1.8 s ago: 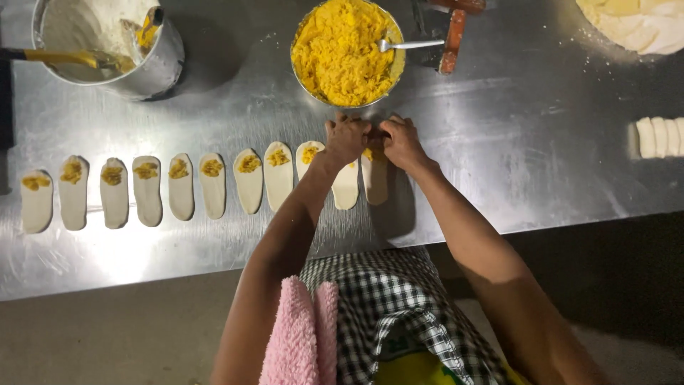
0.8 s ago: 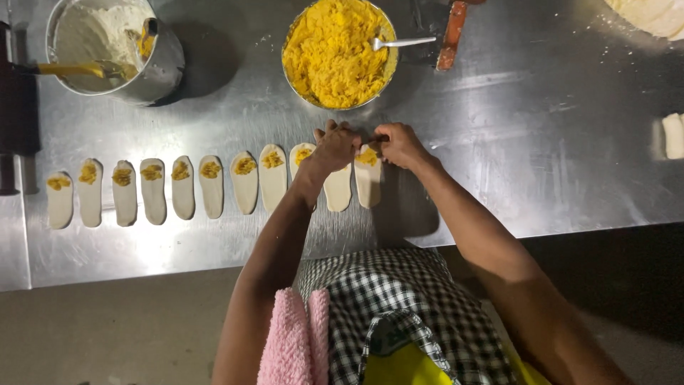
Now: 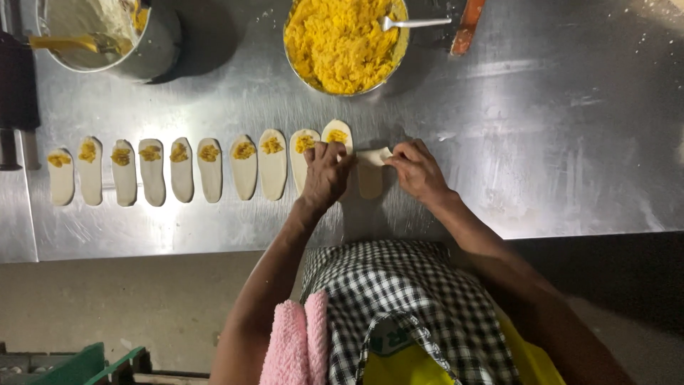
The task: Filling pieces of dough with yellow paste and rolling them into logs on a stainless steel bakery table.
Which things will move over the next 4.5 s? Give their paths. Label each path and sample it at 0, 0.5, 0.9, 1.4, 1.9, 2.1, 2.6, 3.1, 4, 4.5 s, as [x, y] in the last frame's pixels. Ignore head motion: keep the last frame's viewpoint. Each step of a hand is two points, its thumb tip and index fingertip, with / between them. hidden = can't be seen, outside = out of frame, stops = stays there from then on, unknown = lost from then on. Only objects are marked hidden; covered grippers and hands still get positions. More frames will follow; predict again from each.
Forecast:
dough piece with yellow filling: [371, 169] [369, 168] [369, 173] [359, 166] [359, 166] [355, 165] [330, 157] [342, 175] [336, 156] [335, 204]
left hand: [349, 164]/[355, 159] [358, 165]/[351, 144] [358, 165]/[352, 158] [366, 191]/[356, 165] [355, 194]/[352, 177] [313, 202]/[315, 188] [211, 208]/[203, 202] [214, 208]/[206, 202] [212, 204]/[205, 197] [207, 202]/[199, 195]
right hand: [392, 162]/[389, 161] [389, 156]/[382, 140] [378, 160]/[382, 156] [372, 186]/[365, 162] [378, 189]/[364, 170] [371, 140]/[368, 128] [323, 120]/[326, 118] [324, 139]/[338, 148] [324, 142]/[337, 159] [305, 225]/[326, 192]

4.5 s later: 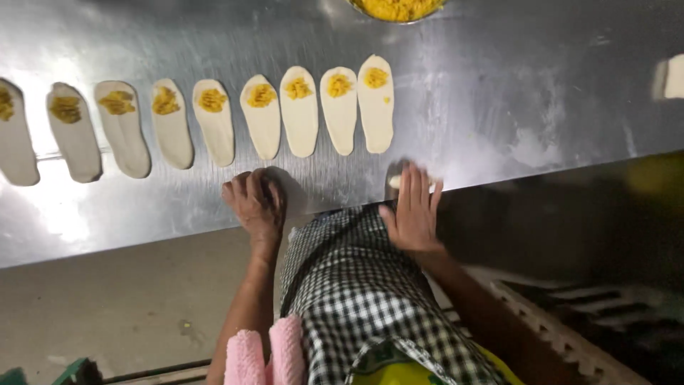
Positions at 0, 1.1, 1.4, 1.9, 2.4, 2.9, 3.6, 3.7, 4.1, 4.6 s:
dough piece with yellow filling: [414, 184] [643, 127] [662, 118] hidden hidden hidden hidden hidden hidden hidden
dough piece with yellow filling: [375, 105] [375, 105] [375, 105] [375, 105] [367, 165] [375, 162] [389, 146] [390, 146] [387, 152] [390, 158]
left hand: [270, 181]/[263, 171] [287, 186]/[286, 181] [269, 195]/[265, 189] [352, 143]/[361, 127] [363, 135]/[366, 133] [365, 159]/[366, 149] [402, 172]/[398, 159] [402, 181]/[400, 158] [397, 189]/[394, 168] [395, 193]/[392, 162]
right hand: [382, 207]/[408, 171] [646, 128]/[660, 129] [663, 122]/[675, 119] [436, 153]/[428, 147] [396, 136]/[387, 132] [409, 143]/[406, 131] [408, 169]/[406, 150] [404, 172]/[407, 152] [421, 175]/[409, 165] [420, 166]/[419, 139]

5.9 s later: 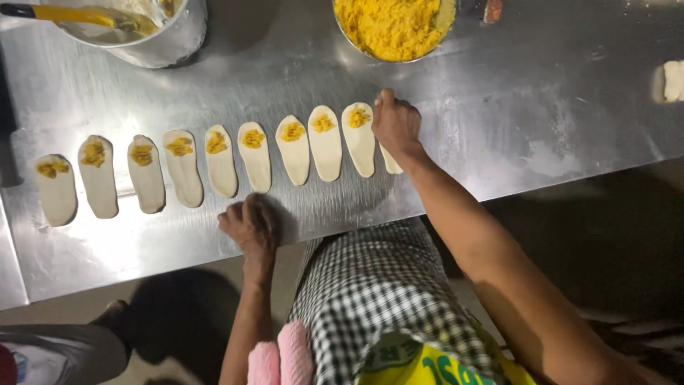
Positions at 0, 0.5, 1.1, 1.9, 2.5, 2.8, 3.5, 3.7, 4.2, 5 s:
dough piece with yellow filling: [391, 153] [387, 148] [391, 168] [387, 148] [385, 188] [405, 178] [449, 154] [478, 131] [481, 121] [481, 121]
dough piece with yellow filling: [359, 139] [359, 139] [359, 139] [359, 139] [359, 139] [359, 139] [359, 139] [359, 139] [394, 149] [393, 156]
left hand: [266, 208]/[258, 194] [256, 207]/[246, 197] [257, 206]/[246, 199] [259, 202]/[250, 194] [252, 199]/[244, 193] [257, 203]/[248, 196] [270, 203]/[261, 195] [324, 174]/[324, 161] [381, 114]/[386, 111] [389, 145]/[382, 132]
right hand: [377, 102]/[383, 98] [370, 108]/[381, 117] [369, 116]/[378, 124] [365, 120]/[377, 129] [358, 200]/[381, 167] [370, 181]/[387, 148] [447, 160]/[459, 157] [477, 132]/[490, 126] [408, 108]/[403, 107] [406, 142]/[410, 135]

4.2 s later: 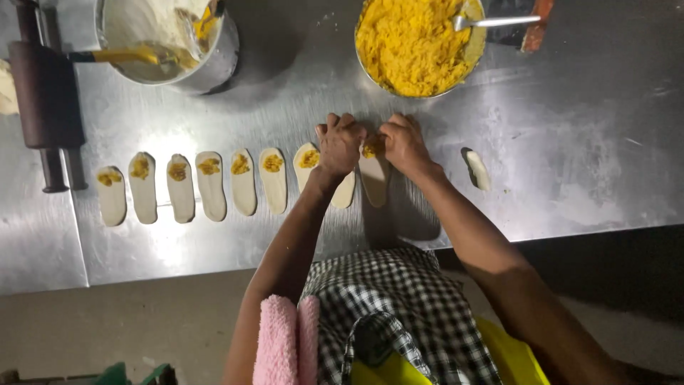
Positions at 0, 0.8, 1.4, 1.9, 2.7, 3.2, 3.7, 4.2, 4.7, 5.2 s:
dough piece with yellow filling: [373, 173] [371, 182] [374, 165] [369, 173] [366, 159] [367, 158] [368, 164] [369, 209] [367, 160] [436, 167]
left hand: [359, 141]/[365, 138] [365, 170]/[359, 158] [366, 190]/[368, 168] [248, 229]/[237, 215] [243, 213]/[229, 202] [248, 214]/[234, 204] [238, 208]/[226, 199] [243, 214]/[230, 203] [249, 217]/[236, 206] [252, 211]/[242, 200]
right hand: [388, 135]/[383, 133] [385, 167]/[387, 161] [390, 185]/[379, 178] [348, 120]/[355, 118] [336, 118]/[346, 125] [341, 129]/[351, 137] [338, 137]/[351, 148] [337, 230]/[357, 197] [338, 122]/[365, 96] [431, 177]/[443, 169]

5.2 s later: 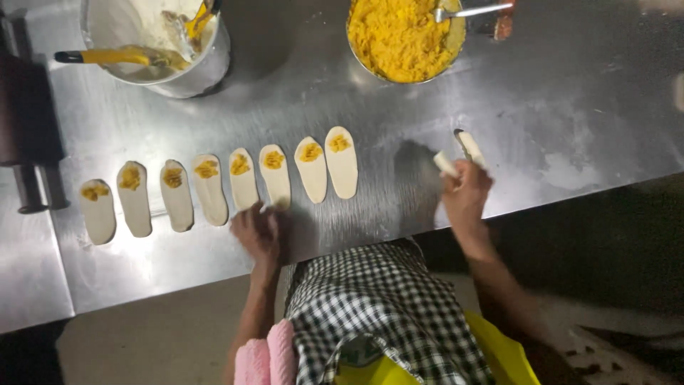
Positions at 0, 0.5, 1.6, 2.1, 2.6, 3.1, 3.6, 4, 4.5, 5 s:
dough piece with yellow filling: [447, 166] [477, 137] stops
dough piece with yellow filling: [341, 161] [363, 169] [368, 157] [378, 162] [368, 161] [354, 141] [360, 154] [354, 150] [341, 193] [369, 187]
left hand: [271, 215]/[261, 204] [354, 138]/[358, 129] [369, 164]/[365, 151] [315, 219]/[317, 199] [258, 223]/[246, 213] [250, 206]/[234, 198] [252, 212]/[237, 202] [249, 207]/[232, 199] [241, 210]/[226, 201] [248, 216]/[235, 208]
right hand: [444, 175]/[456, 167] [373, 134]/[365, 124] [378, 168]/[376, 156] [374, 124]/[375, 117] [352, 114]/[363, 117] [345, 118]/[359, 131] [347, 119]/[361, 132] [352, 122]/[361, 131] [334, 230]/[352, 197] [341, 124]/[368, 92]

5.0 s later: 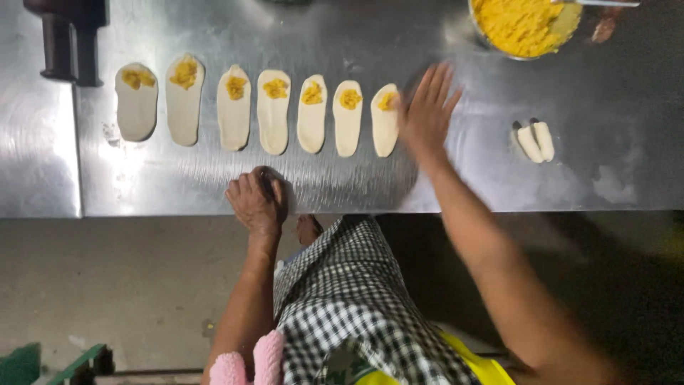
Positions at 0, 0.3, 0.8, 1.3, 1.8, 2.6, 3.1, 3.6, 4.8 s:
dough piece with yellow filling: [423, 177] [443, 177] [571, 157] stops
dough piece with yellow filling: [385, 120] [385, 120] [385, 120] [397, 145] [397, 150] [405, 142] [433, 132] [441, 134] [458, 122]
left hand: [274, 180]/[262, 169] [267, 187]/[253, 175] [361, 128]/[367, 110] [388, 114]/[389, 112] [381, 149]/[379, 131] [375, 169]/[390, 152] [273, 172]/[260, 159] [283, 161]/[269, 148] [288, 157]/[276, 146]
right hand: [394, 98]/[433, 68] [437, 186]/[439, 173] [480, 137]/[486, 125] [415, 116]/[408, 110] [415, 144]/[418, 125] [422, 135]/[415, 129] [431, 80]/[436, 79] [431, 89]/[440, 109] [449, 90]/[450, 103]

